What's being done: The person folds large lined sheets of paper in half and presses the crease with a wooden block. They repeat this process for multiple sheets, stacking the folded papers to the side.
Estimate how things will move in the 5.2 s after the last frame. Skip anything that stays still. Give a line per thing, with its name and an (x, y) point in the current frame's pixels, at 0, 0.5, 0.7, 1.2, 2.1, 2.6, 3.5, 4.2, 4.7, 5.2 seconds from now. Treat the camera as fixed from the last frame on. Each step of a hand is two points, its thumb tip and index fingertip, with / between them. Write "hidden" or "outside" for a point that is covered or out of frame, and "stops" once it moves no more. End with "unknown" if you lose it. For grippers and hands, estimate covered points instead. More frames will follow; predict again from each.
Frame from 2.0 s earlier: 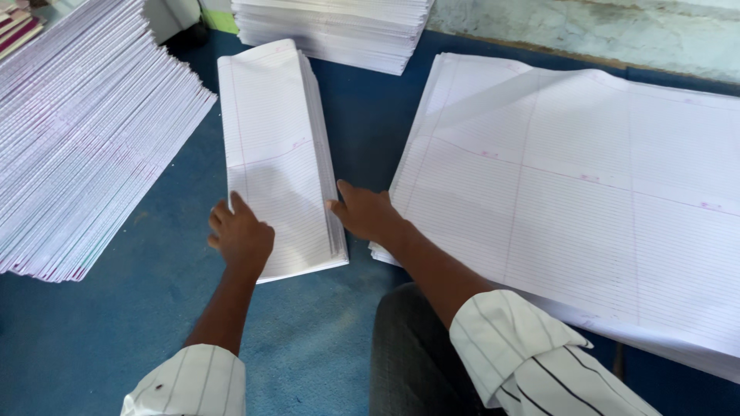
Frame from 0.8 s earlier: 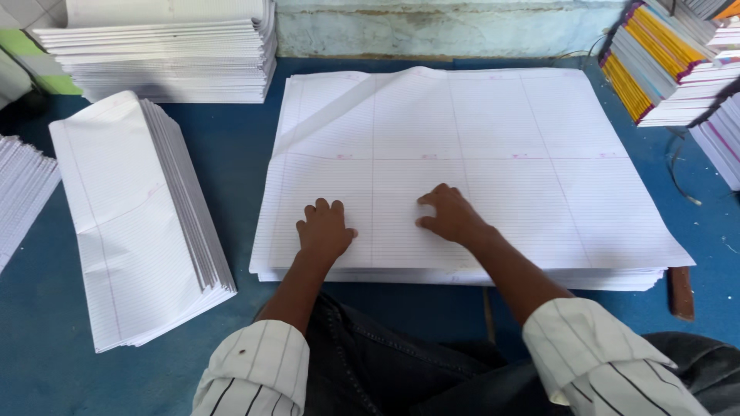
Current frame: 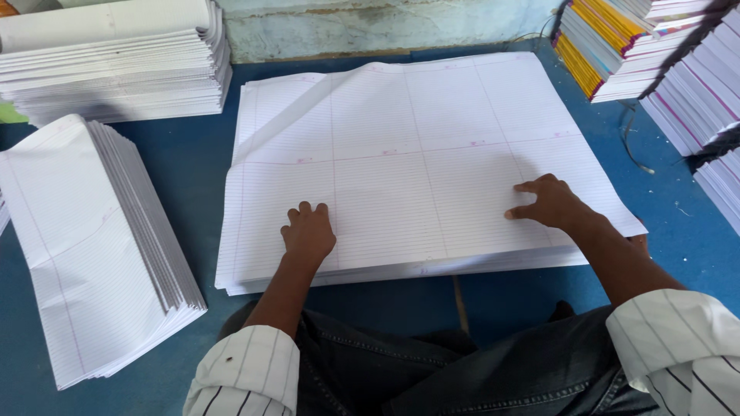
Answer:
left hand: (324, 232)/(321, 219) (334, 197)/(310, 176) (332, 187)/(299, 164) (340, 187)/(291, 144) (338, 165)/(340, 154) (443, 202)/(446, 187) (556, 262)/(550, 245) (564, 252)/(564, 239) (577, 253)/(575, 240) (596, 234)/(588, 233)
right hand: (507, 219)/(517, 191) (514, 223)/(526, 194) (515, 223)/(526, 195) (518, 225)/(526, 196) (517, 225)/(526, 196) (515, 225)/(526, 196) (606, 209)/(616, 201) (619, 218)/(629, 227) (620, 213)/(635, 225) (643, 188)/(643, 218)

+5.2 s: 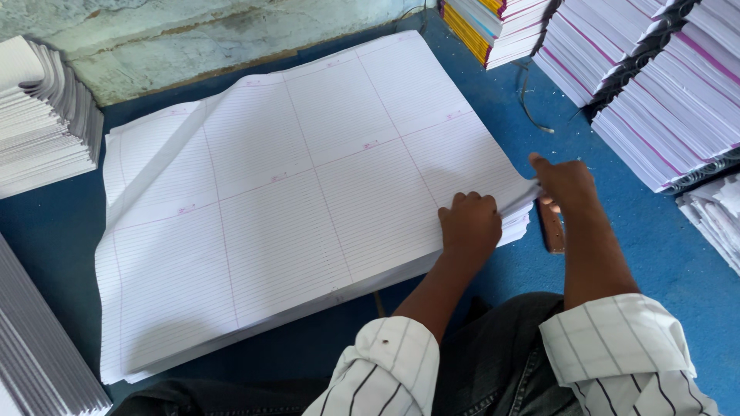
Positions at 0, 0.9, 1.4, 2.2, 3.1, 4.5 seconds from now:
left hand: (495, 216)/(489, 215) (512, 224)/(494, 212) (496, 180)/(487, 180) (429, 147)/(440, 156) (412, 129)/(428, 139) (459, 146)/(433, 114)
right hand: (532, 157)/(541, 185) (531, 189)/(533, 198) (525, 195)/(542, 214) (511, 222)/(522, 232) (518, 230)/(526, 236) (511, 231)/(533, 238)

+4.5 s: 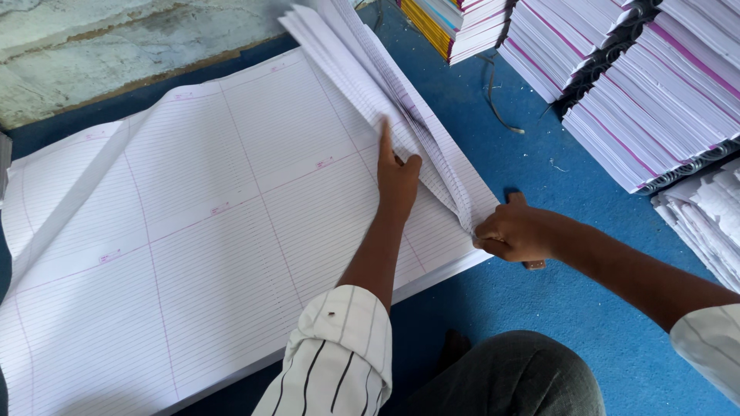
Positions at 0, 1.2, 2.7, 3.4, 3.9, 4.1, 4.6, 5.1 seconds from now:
bunch of large lined paper sheets: (257, 201) (257, 201) (257, 201) (257, 200) (255, 199) (255, 199) (255, 202) (242, 211)
left hand: (417, 159)/(387, 123) (422, 141)/(409, 136) (421, 141)/(417, 139) (410, 144)/(413, 149) (412, 135)/(382, 123) (397, 129)/(370, 126) (408, 140)/(413, 141) (396, 132)/(390, 148)
right hand: (478, 249)/(501, 255) (478, 250)/(491, 253) (475, 251)/(486, 252) (478, 201)/(514, 211) (448, 129)/(454, 139) (464, 137)/(463, 146) (464, 160)/(475, 164) (397, 160)/(400, 153)

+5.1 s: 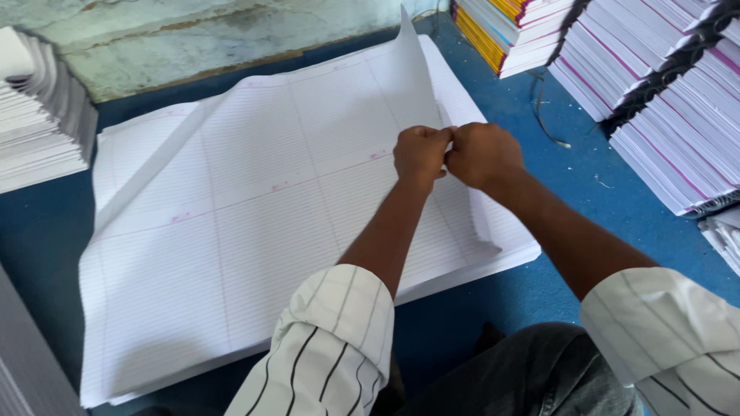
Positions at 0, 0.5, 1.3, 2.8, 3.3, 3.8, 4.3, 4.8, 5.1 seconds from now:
bunch of large lined paper sheets: (306, 190) (268, 205) (255, 198) (210, 207) (210, 205) (214, 205) (219, 205) (226, 204) (226, 204)
left hand: (454, 128)/(446, 144) (341, 160)/(340, 169) (210, 222)/(202, 228) (106, 248)/(100, 256) (111, 249)/(104, 254) (102, 250)/(100, 251) (110, 248)/(109, 227) (170, 222)/(141, 205) (194, 213)/(203, 189)
right hand: (452, 156)/(454, 150) (342, 190)/(363, 191) (326, 194)/(349, 153) (271, 208)/(296, 160) (288, 176)/(301, 153) (287, 192)/(292, 155) (285, 196)/(277, 177) stops

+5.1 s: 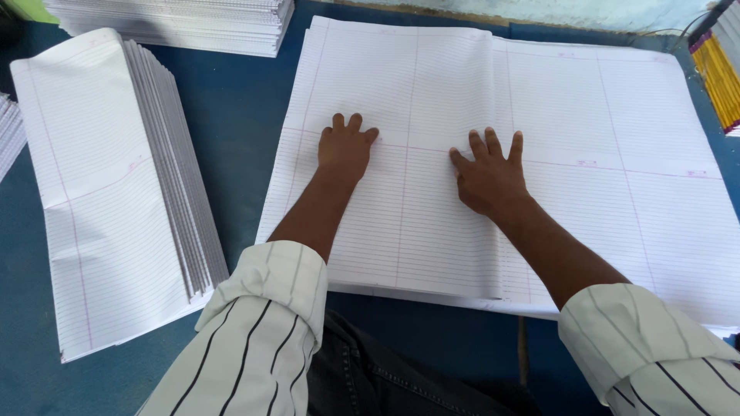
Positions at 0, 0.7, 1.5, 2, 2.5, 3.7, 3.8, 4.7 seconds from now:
brown wooden block: outside outside outside outside outside (715, 186) (679, 177) (490, 176)
left hand: (357, 150)/(372, 130) (397, 168)/(384, 121) (388, 174)/(387, 129) (383, 174)/(386, 132) (382, 174)/(400, 132) (413, 181)/(399, 133) stops
right hand: (460, 173)/(454, 151) (478, 152)/(481, 133) (682, 221)/(682, 214) outside (732, 302)/outside (682, 194)/(691, 159) (647, 186)/(650, 151) (483, 183)/(464, 163)

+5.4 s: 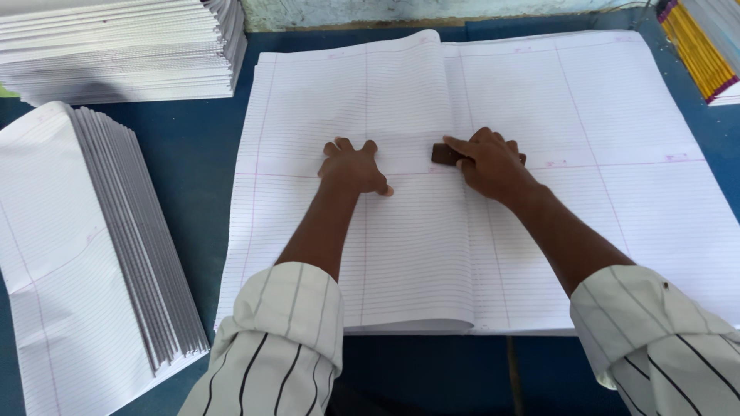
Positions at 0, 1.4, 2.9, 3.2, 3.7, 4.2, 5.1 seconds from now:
brown wooden block: (460, 155) (455, 61) (453, 151) (455, 179) (460, 233) (472, 272) (483, 295)
left hand: (389, 195)/(369, 148) (389, 201)/(369, 151) (391, 194)/(370, 146) (391, 193)/(370, 145) (385, 187)/(366, 154) (375, 176)/(367, 157) (374, 176)/(366, 151)
right hand: (462, 163)/(446, 141) (450, 71)/(452, 50) (452, 159)/(440, 138) (454, 187)/(439, 168) (464, 239)/(441, 220) (473, 275)/(450, 260) (490, 295)/(464, 285)

